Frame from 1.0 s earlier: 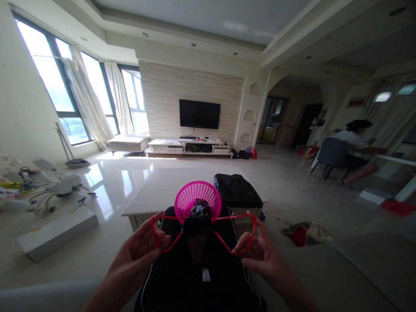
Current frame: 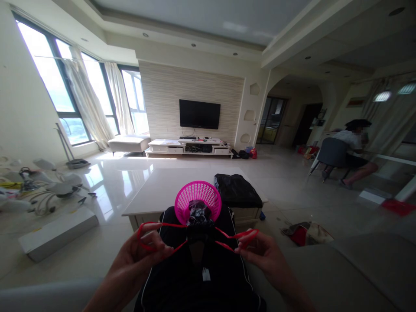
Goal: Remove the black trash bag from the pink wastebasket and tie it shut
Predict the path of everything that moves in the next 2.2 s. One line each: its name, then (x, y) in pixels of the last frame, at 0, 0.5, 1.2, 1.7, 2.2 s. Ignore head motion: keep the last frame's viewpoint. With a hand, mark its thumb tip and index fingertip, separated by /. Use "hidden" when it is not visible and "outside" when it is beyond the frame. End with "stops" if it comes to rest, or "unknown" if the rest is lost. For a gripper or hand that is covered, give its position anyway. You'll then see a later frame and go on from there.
black trash bag with red drawstring: (200, 222) (205, 222) (207, 228) (203, 232) (198, 229)
left hand: (167, 249)/(159, 227) (172, 252)/(172, 235) (170, 248)/(172, 262) (173, 273)/(172, 289) (153, 273)/(168, 268)
right hand: (239, 251)/(240, 245) (250, 269)/(251, 254) (264, 276)/(266, 287) (279, 288)/(275, 296) (264, 278)/(260, 283)

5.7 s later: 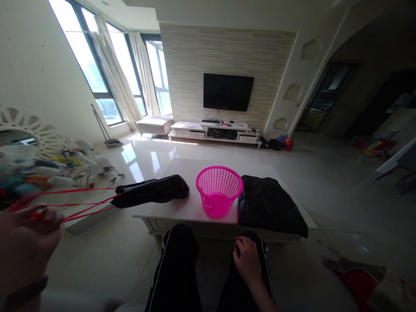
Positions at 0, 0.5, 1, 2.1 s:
black trash bag with red drawstring: hidden (150, 208) (153, 217) (162, 207)

